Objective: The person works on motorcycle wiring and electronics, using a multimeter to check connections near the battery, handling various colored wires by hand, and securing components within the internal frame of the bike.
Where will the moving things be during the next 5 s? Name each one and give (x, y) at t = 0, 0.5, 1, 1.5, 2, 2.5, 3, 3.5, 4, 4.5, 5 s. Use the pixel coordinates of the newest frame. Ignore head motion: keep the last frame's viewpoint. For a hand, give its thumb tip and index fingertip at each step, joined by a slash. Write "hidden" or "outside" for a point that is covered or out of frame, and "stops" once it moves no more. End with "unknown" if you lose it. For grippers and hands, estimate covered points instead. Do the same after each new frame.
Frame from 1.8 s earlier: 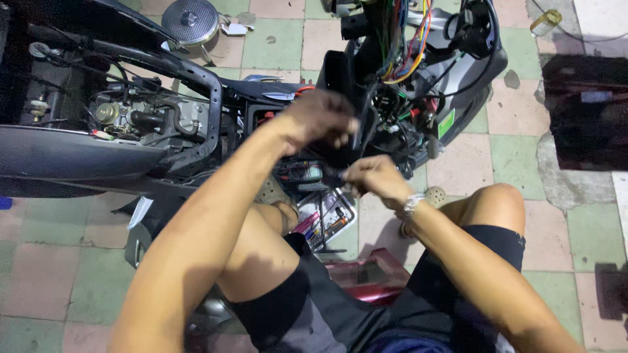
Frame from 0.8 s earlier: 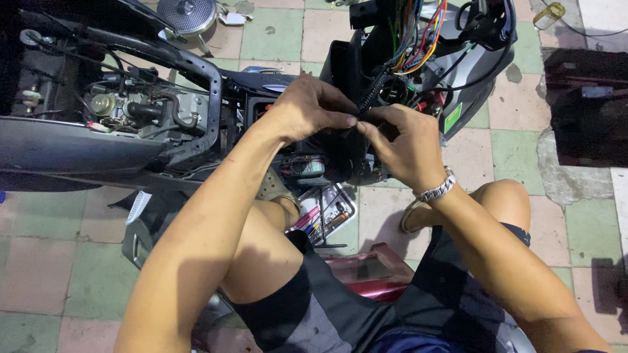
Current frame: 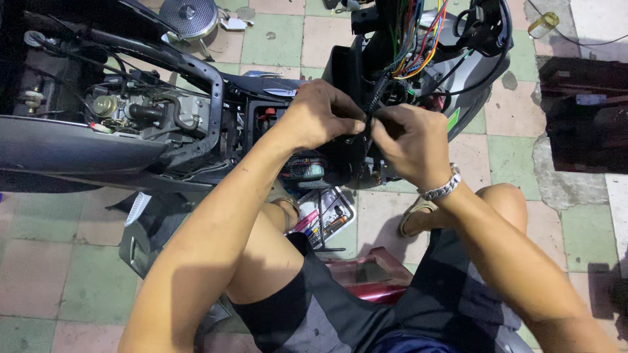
left hand: (357, 130)/(359, 117) (360, 125)/(361, 114) (364, 132)/(365, 121) (356, 124)/(356, 119) (375, 132)/(370, 132) (371, 135)/(351, 124) (371, 129)/(370, 101) (371, 132)/(372, 107) (374, 121)/(369, 104) (364, 124)/(374, 92) (371, 121)/(378, 94)
right hand: (376, 120)/(381, 114) (382, 121)/(378, 111) (386, 122)/(391, 123) (399, 117)/(374, 126) (335, 146)/(337, 140) (406, 105)/(404, 122) (387, 112)/(392, 104) (387, 110)/(390, 105) (388, 111)/(390, 112) (387, 110)/(386, 111) (380, 115)/(384, 110)

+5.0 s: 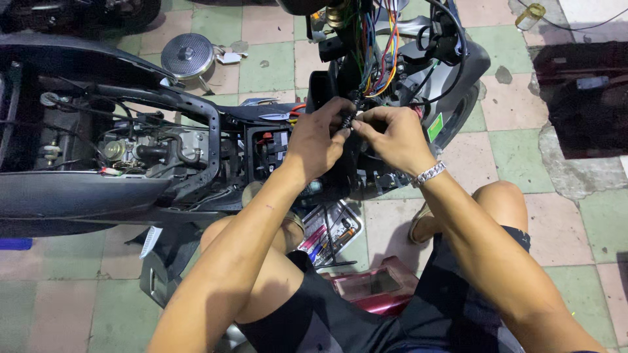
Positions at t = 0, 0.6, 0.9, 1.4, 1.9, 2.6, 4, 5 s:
black corrugated wire sleeve: (349, 118) (351, 117) (352, 119) (346, 127) (348, 132) (354, 134) (339, 141) (339, 141)
left hand: (347, 132)/(350, 107) (351, 136)/(342, 126) (348, 130)/(343, 108) (345, 131)/(345, 118) (344, 125)/(344, 134) (348, 154)/(344, 150) (429, 184)/(425, 178) (368, 167)/(367, 140)
right hand: (357, 125)/(360, 120) (361, 127)/(363, 121) (363, 124)/(364, 120) (357, 132)/(353, 135) (363, 131)/(355, 138) (346, 158)/(366, 160) (425, 171)/(418, 163) (399, 149)/(396, 128)

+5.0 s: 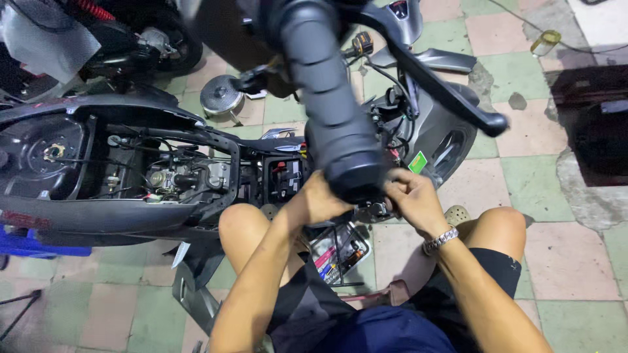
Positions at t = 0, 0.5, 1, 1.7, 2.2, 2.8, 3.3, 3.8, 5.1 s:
bundle of multicolored wires: (348, 114) (347, 115) (345, 105) (354, 107) (352, 107) (353, 104) stops
left hand: (353, 204)/(351, 180) (321, 133)/(316, 125) (325, 121)/(324, 110) (325, 119)/(325, 113) (324, 116)/(322, 107) (328, 118)/(328, 112) (335, 123)/(327, 113) stops
right hand: (382, 187)/(379, 168) (346, 156)/(346, 141) (324, 119)/(337, 95) (348, 121)/(348, 106) (350, 121)/(348, 106) (349, 121)/(348, 105) stops

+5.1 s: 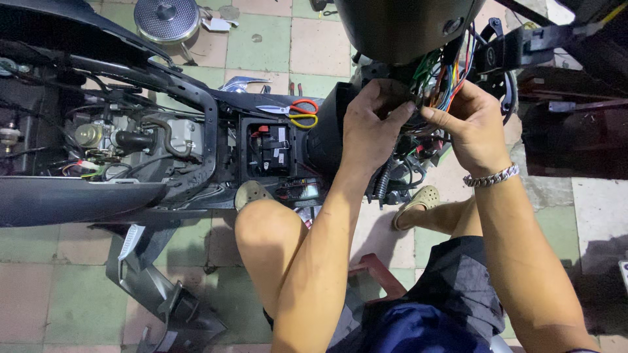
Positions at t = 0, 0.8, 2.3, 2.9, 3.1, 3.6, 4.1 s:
left hand: (410, 107)/(402, 91) (407, 104)/(400, 93) (417, 100)/(409, 92) stops
right hand: (425, 113)/(429, 90) (422, 115)/(426, 92) (422, 117)/(427, 90) (421, 114)/(425, 93) (418, 116)/(425, 97) stops

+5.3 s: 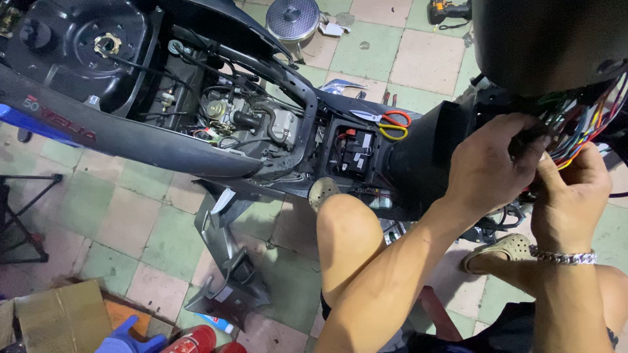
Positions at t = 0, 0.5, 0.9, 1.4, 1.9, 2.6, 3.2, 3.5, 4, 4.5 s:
left hand: (546, 139)/(534, 133) (544, 141)/(534, 133) (548, 139)/(534, 127) (540, 144)/(534, 129) (538, 145)/(533, 129) (538, 160)/(532, 137) (534, 182)/(538, 139) stops

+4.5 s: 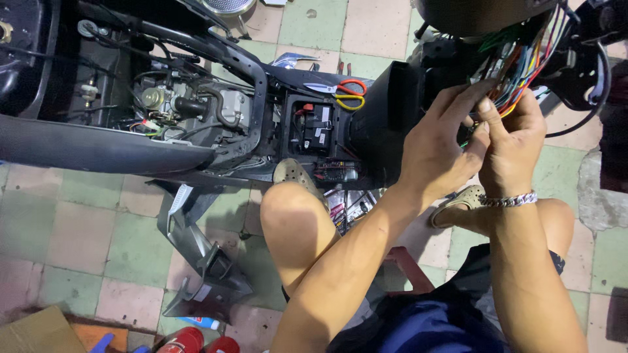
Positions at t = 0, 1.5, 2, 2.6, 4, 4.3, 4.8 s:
bundle of multicolored wires: (514, 78) (501, 75) hidden hidden hidden hidden (504, 99)
green digital multimeter: (337, 173) (337, 173) (337, 173) (337, 173) (332, 173) (330, 180) (319, 200)
red test lead: hidden hidden hidden hidden (330, 190) (329, 203) (325, 235)
left hand: (487, 133)/(488, 87) (480, 109)/(476, 94) (256, 165)/(255, 156) (306, 211)/(298, 201) (313, 202)/(309, 198) (324, 173)/(322, 171) (307, 208)/(334, 213)
right hand: (483, 101)/(492, 93) (484, 111)/(494, 100) (422, 207)/(421, 204) (350, 260)/(351, 256) (347, 183)/(344, 190) (340, 194)/(346, 197) (346, 203)/(351, 191)

